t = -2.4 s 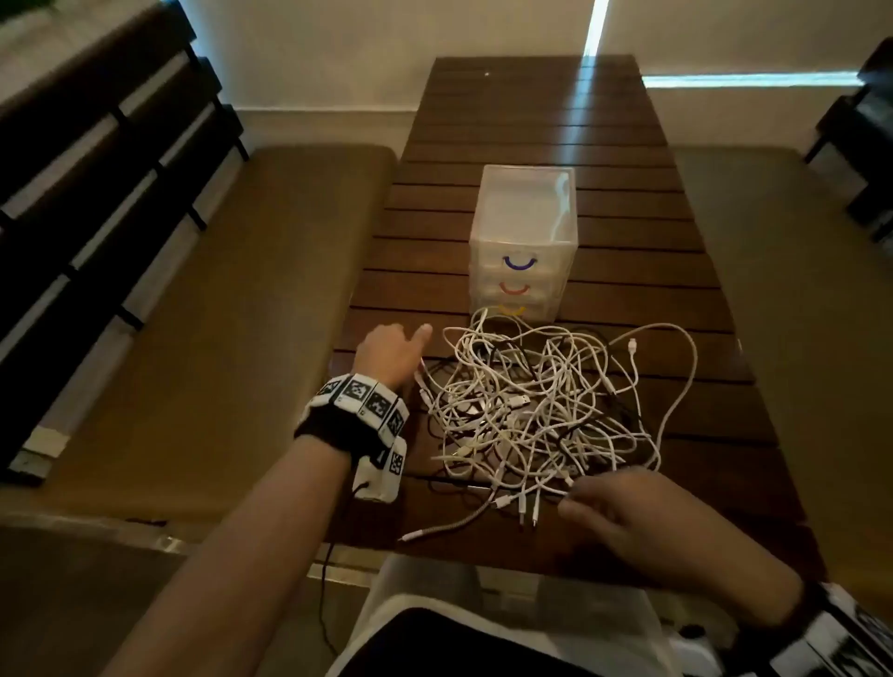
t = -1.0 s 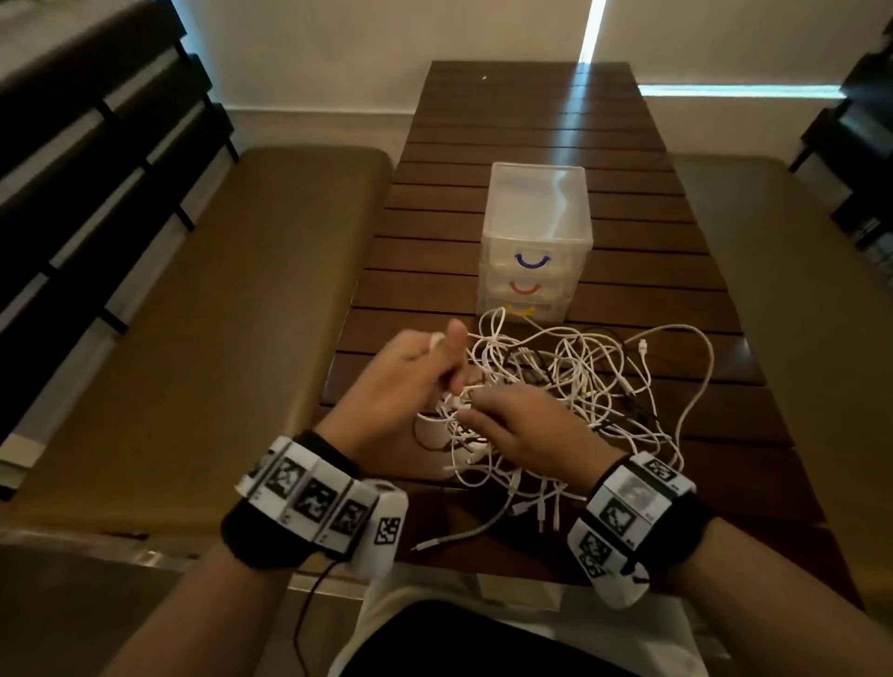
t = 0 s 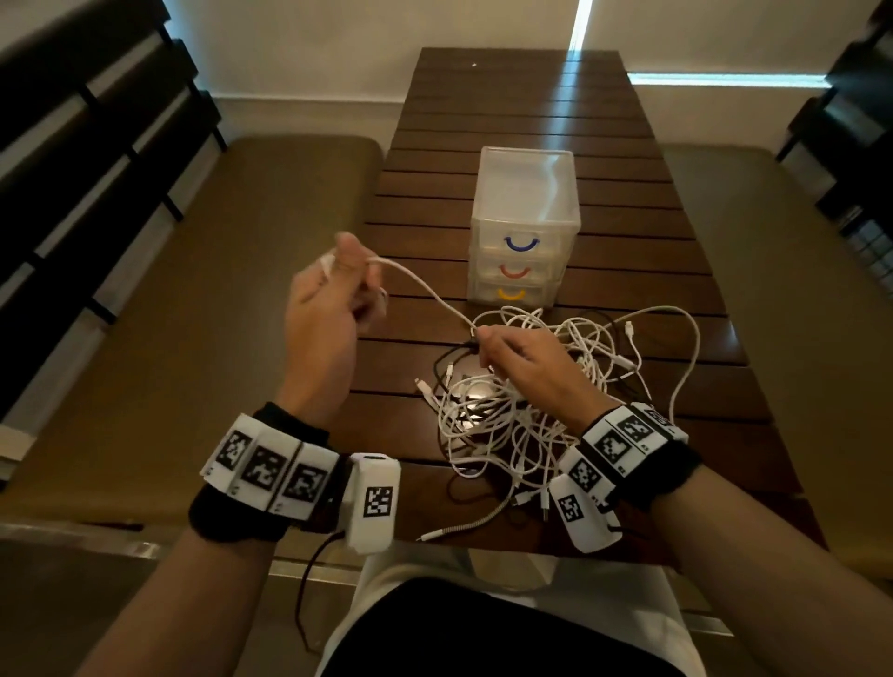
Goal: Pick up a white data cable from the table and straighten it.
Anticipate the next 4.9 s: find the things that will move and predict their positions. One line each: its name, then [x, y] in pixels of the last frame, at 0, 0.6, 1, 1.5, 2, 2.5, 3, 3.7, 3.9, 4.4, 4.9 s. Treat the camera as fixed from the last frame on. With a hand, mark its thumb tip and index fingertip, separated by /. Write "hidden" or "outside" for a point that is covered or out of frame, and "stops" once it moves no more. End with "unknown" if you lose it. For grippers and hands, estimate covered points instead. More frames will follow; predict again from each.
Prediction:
white data cable: [416, 279] [367, 387] [343, 378] [420, 281] [372, 375] [397, 235] [358, 358] [379, 289] [340, 275] [342, 308] [104, 443]
tangled pile of white cables: [523, 405] [534, 418] [529, 405] [529, 399] [541, 422] [531, 409] [526, 411] [524, 410] [519, 410] [506, 410] [474, 386]
left hand: [347, 234]/[385, 286] [491, 339]/[496, 344] [461, 325]/[452, 353] [355, 256]/[370, 284] [503, 356]/[491, 379] [335, 189]/[369, 249] [479, 350]/[487, 349] [329, 272]/[352, 286] [461, 319]/[482, 291] [328, 284]/[337, 306] [218, 381]/[220, 404]
right hand: [482, 325]/[487, 370] [474, 345]/[470, 357] [458, 336]/[481, 360] [500, 311]/[524, 344] [494, 366]/[505, 376] [514, 276]/[527, 303] [466, 346]/[479, 355] [502, 307]/[517, 332] [472, 316]/[481, 338] [456, 323]/[458, 343] [395, 377]/[409, 385]

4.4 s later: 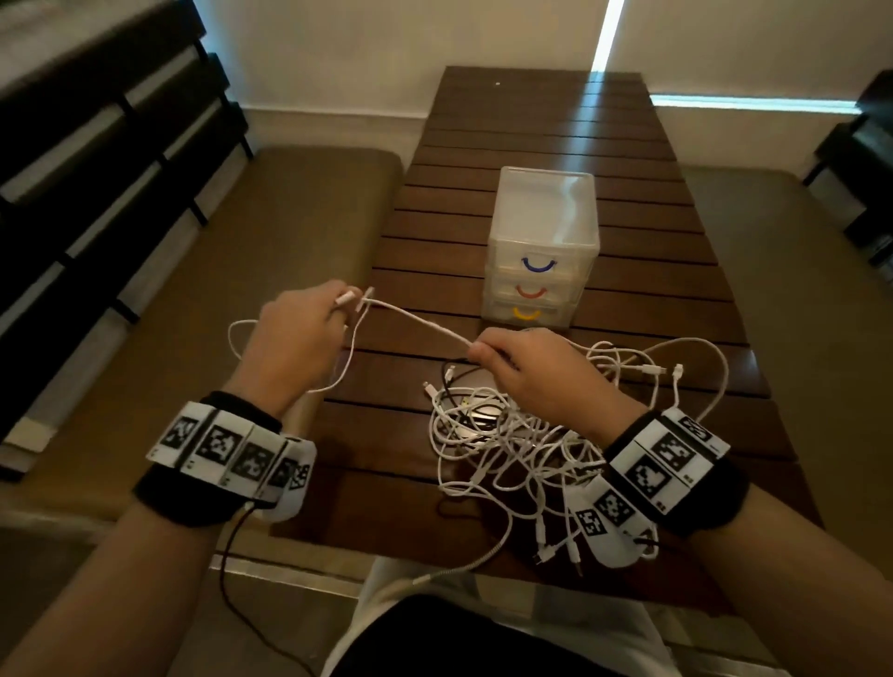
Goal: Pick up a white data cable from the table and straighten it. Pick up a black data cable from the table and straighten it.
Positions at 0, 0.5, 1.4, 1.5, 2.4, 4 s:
white data cable: [357, 324] [119, 445] [288, 437] [302, 400] hidden hidden
black data cable: [449, 371] [449, 371] [449, 371] [465, 355] [406, 350] [387, 411]
tangled pile of white cables: [519, 440] [487, 413] stops
left hand: [345, 299]/[352, 321] [232, 388]/[233, 411] [424, 351]/[416, 390] [460, 360]/[437, 397] [376, 311]/[434, 357] [384, 327]/[394, 379]
right hand: [470, 344]/[472, 364] [407, 394]/[420, 403] [513, 338]/[506, 341] [506, 353]/[502, 350] [409, 345]/[388, 313] [391, 343]/[391, 327]

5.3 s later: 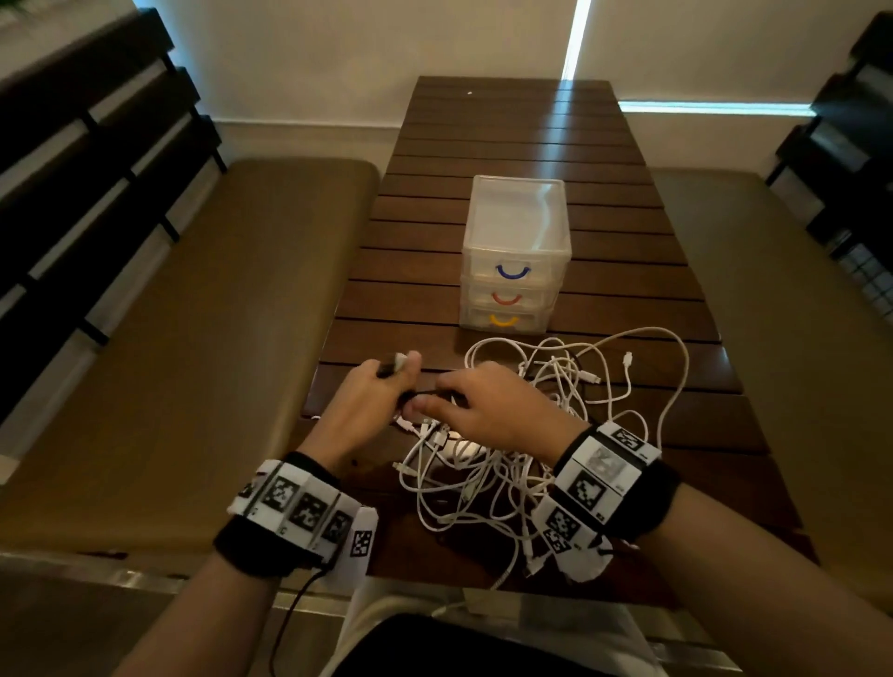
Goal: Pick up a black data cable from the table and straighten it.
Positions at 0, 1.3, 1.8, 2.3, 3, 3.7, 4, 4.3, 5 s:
white data cable: hidden [320, 398] [330, 399] [329, 399] [329, 418] [317, 416] [312, 416] [315, 415] [323, 413]
black data cable: [416, 395] [360, 371] [370, 364] [399, 346] [451, 376] [388, 332] [390, 318] [398, 239] [456, 364]
tangled pile of white cables: [505, 449] [504, 452] [511, 457] [501, 454] [506, 455] [503, 450] [502, 444] [483, 396] [499, 424]
left hand: [419, 347]/[410, 406] [443, 376]/[439, 388] [444, 355]/[447, 382] [327, 311]/[349, 321] [475, 360]/[458, 411] [318, 291]/[314, 327] [316, 296]/[343, 316] [352, 245]/[362, 207] [464, 341]/[453, 382]
right hand: [415, 400]/[439, 412] [455, 375]/[479, 387] [449, 388]/[449, 393] [464, 361]/[486, 384] [459, 382]/[484, 403] [475, 353]/[506, 388] [476, 326]/[505, 362] [492, 261]/[502, 287] [455, 374]/[482, 391]

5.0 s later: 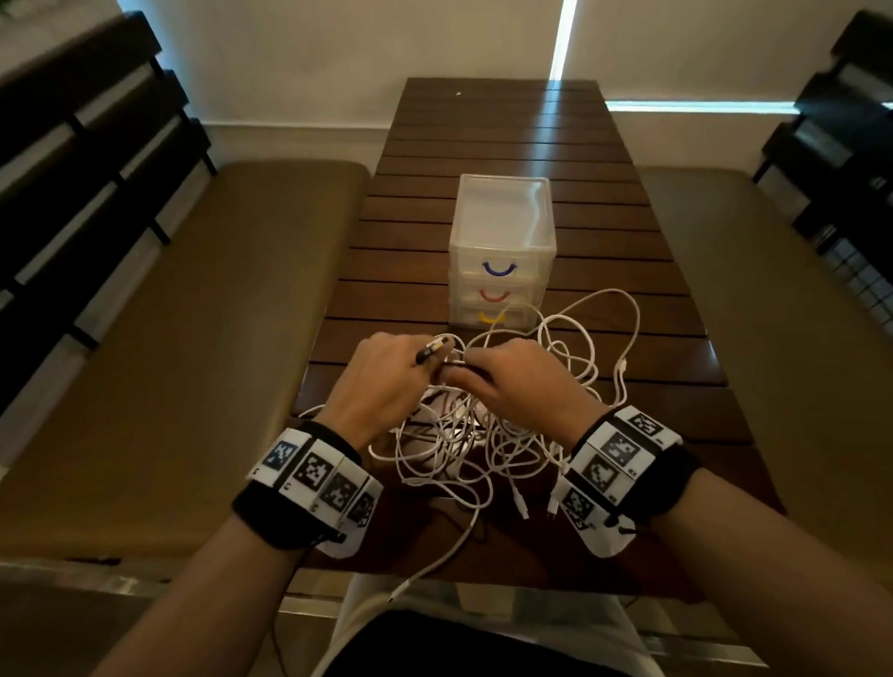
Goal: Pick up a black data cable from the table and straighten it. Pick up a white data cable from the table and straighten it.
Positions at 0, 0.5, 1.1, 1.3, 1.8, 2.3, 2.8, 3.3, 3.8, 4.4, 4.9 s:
white data cable: [310, 410] [313, 429] [316, 449] [306, 444] [326, 454] [329, 418] [307, 426] [286, 435] [303, 458] [243, 455] [161, 460]
black data cable: [441, 359] [399, 265] [379, 362] [365, 358] [386, 352] [410, 319] [420, 316] [333, 340] [326, 370] [261, 398] [167, 408]
tangled pile of white cables: [486, 419] [464, 384] [467, 398] [469, 402] [475, 405] [513, 397] [497, 398] [509, 411] [468, 415] [516, 396] [516, 396]
left hand: [450, 336]/[440, 378] [361, 210]/[381, 274] [341, 341]/[348, 364] [311, 337]/[322, 361] [347, 344]/[378, 328] [458, 384]/[474, 369] [433, 376]/[449, 381] [296, 304]/[306, 319] [327, 334]/[335, 350] [228, 350]/[245, 354] [147, 327]/[179, 323]
right hand: [442, 370]/[469, 386] [439, 276]/[461, 298] [446, 364]/[485, 389] [452, 358]/[486, 385] [454, 351]/[488, 387] [537, 373]/[541, 338] [503, 391]/[513, 376] [563, 376]/[577, 384] [510, 377]/[502, 331] [285, 379]/[302, 381] [226, 449]/[230, 446]

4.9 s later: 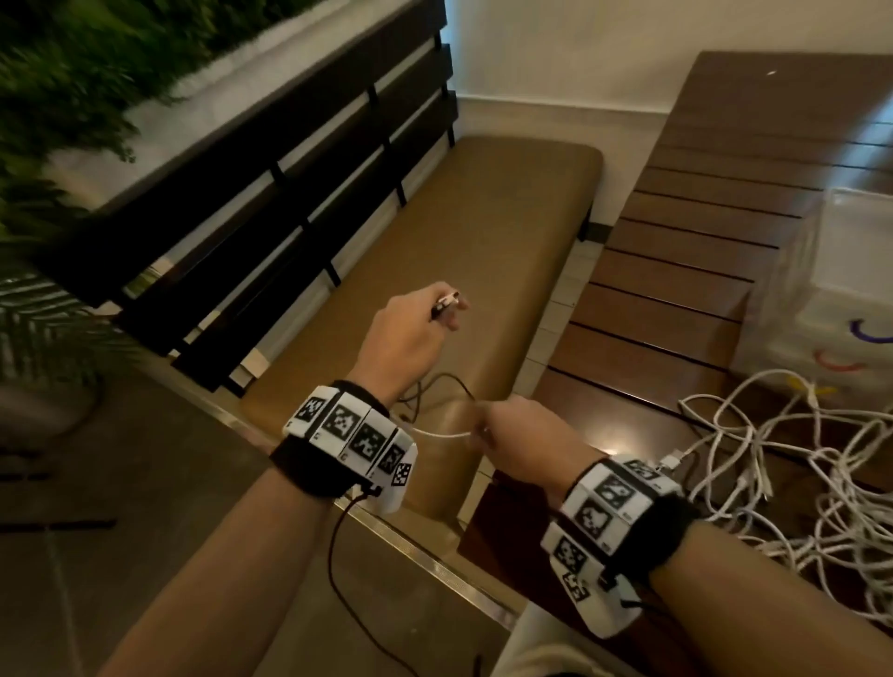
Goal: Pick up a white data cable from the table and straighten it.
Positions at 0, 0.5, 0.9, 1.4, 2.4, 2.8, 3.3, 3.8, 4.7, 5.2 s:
white data cable: [426, 433] [473, 436] [509, 453] [513, 462] [548, 459] [553, 464] hidden hidden [577, 448] hidden
black data cable: [435, 382] [472, 413] [617, 399] [611, 435] [664, 419] [662, 430] [627, 398] [558, 353] [582, 426] [763, 433]
white data cable: hidden hidden hidden [632, 486] [701, 474] [694, 505] [667, 447] [666, 412] [689, 410] [793, 409]
tangled pile of white cables: [795, 482] [795, 482] [795, 482] [795, 482] [795, 482] [795, 482] [795, 482] outside outside outside
left hand: [444, 302]/[468, 305] [490, 311]/[508, 338] [652, 380]/[661, 440] [635, 417]/[637, 476] [708, 415]/[693, 424] [682, 441]/[703, 459] [678, 369]/[687, 350] [580, 307]/[642, 331] [596, 274]/[645, 315] [820, 418]/[817, 372]
right hand: [470, 437]/[470, 433] [531, 405]/[526, 404] [713, 469]/[694, 478] [649, 471]/[657, 487] [721, 388]/[699, 404] [703, 409]/[685, 423] [654, 453]/[667, 438] [709, 452]/[708, 455] [790, 417]/[808, 482] [778, 421]/[787, 430]

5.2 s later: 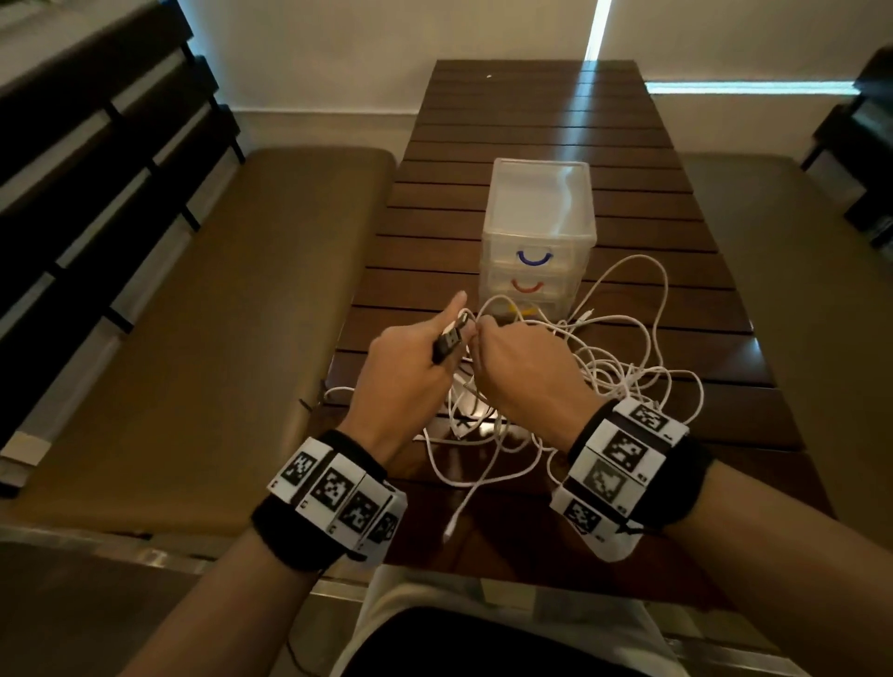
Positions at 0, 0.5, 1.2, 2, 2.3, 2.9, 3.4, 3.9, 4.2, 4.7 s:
black data cable: [444, 346] [390, 334] [369, 349] [407, 339] [398, 343] [462, 368] [429, 352] [472, 368] [407, 312] [474, 372]
white data cable: [467, 324] [444, 386] [417, 394] [454, 347] [440, 357] [487, 368] [470, 321] [491, 360] [468, 320] [396, 340]
tangled pile of white cables: [558, 391] [554, 389] [545, 387] [552, 393] [549, 391] [550, 395] [545, 393] [551, 403] [544, 405] [546, 408]
left hand: [467, 323]/[468, 292] [418, 311]/[438, 343] [382, 335]/[382, 292] [423, 324]/[434, 348] [404, 338]/[426, 334] [459, 365]/[477, 366] [420, 354]/[458, 319] [475, 361]/[478, 378] [426, 294]/[446, 321] [494, 348]/[520, 292]
right hand: [468, 337]/[481, 342] [455, 397]/[487, 427] [484, 384]/[516, 410] [496, 369]/[515, 397] [505, 372]/[529, 404] [499, 381]/[517, 402] [506, 387]/[526, 408] [483, 377]/[498, 396] [508, 339]/[523, 362] [513, 376]/[524, 389]

